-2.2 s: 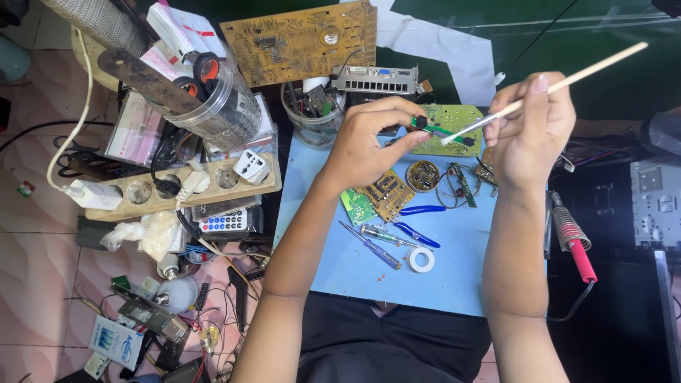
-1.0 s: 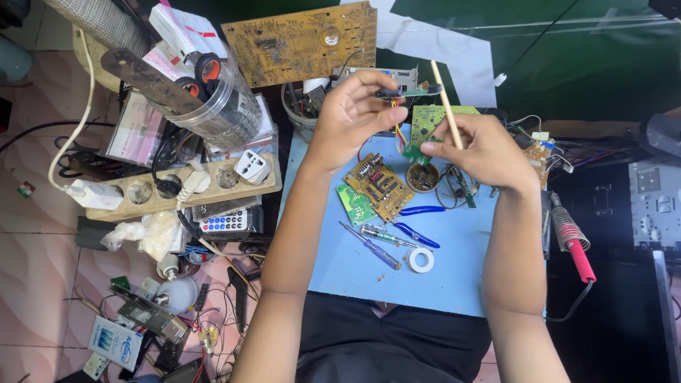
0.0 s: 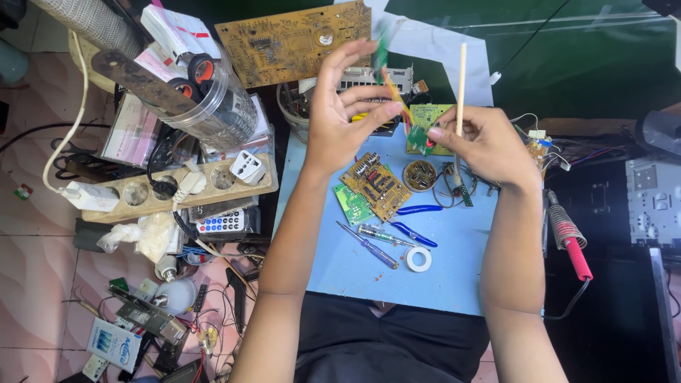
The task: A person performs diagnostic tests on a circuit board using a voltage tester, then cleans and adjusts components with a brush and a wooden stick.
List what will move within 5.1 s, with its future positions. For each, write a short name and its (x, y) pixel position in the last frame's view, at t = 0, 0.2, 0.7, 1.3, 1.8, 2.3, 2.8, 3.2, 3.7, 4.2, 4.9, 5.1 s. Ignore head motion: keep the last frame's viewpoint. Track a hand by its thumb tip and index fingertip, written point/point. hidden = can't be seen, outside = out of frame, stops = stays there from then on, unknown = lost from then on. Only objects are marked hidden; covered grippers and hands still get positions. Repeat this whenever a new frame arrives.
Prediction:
long wooden-handled brush: (460, 115) (464, 107) (482, 106) (500, 107) stops
small green circuit boards joined by wires: (396, 94) (410, 96) (387, 88) (386, 85) (382, 85) (382, 85) (384, 86) (385, 87) (383, 87) (385, 88) (392, 91) (392, 92)
left hand: (400, 107)/(364, 43) (409, 114)/(383, 64) (392, 99)/(396, 93) (392, 99)/(393, 96) (387, 94)/(389, 91) (386, 94)/(388, 92) (389, 96)/(390, 94) (392, 99)/(391, 97) (389, 98)/(389, 98) (391, 99)/(392, 98) (393, 101)/(397, 103) (392, 101)/(396, 103)
right hand: (430, 132)/(437, 137) (428, 125)/(436, 127) (450, 120)/(442, 104) (453, 111)/(447, 98) (453, 106)/(445, 101) (449, 112)/(442, 106) (450, 111)/(444, 107) (448, 111)/(439, 112) (447, 107)/(438, 106) (447, 111)/(438, 110) stops

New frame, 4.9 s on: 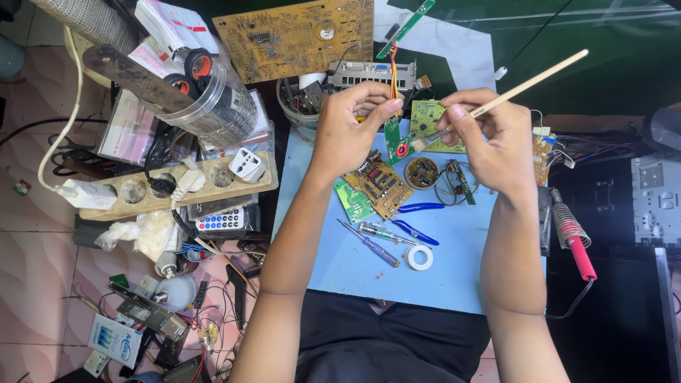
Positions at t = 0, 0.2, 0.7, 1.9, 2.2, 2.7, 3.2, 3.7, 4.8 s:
long wooden-handled brush: (498, 101) (502, 105) (504, 104) (439, 123) stops
right hand: (453, 107)/(443, 104) (453, 110)/(443, 107) (455, 109)/(445, 105) (416, 147)/(424, 146) (418, 145)/(425, 146) (415, 148)/(424, 146) (417, 143)/(425, 145) (418, 138)/(423, 140) (419, 143)/(427, 145)

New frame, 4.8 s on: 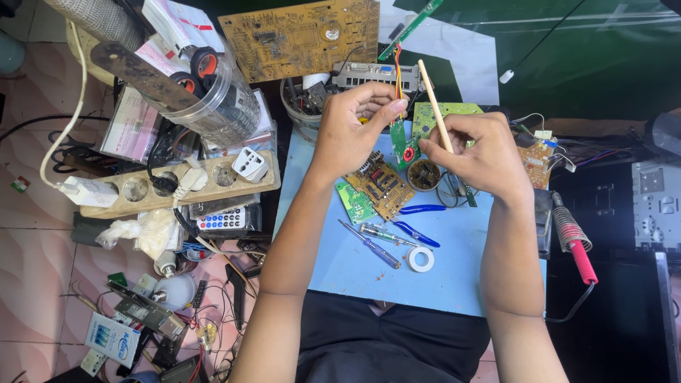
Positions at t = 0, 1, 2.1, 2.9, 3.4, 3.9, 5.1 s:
long wooden-handled brush: (443, 130) (435, 129) stops
right hand: (423, 145)/(431, 148) (416, 143)/(415, 141) stops

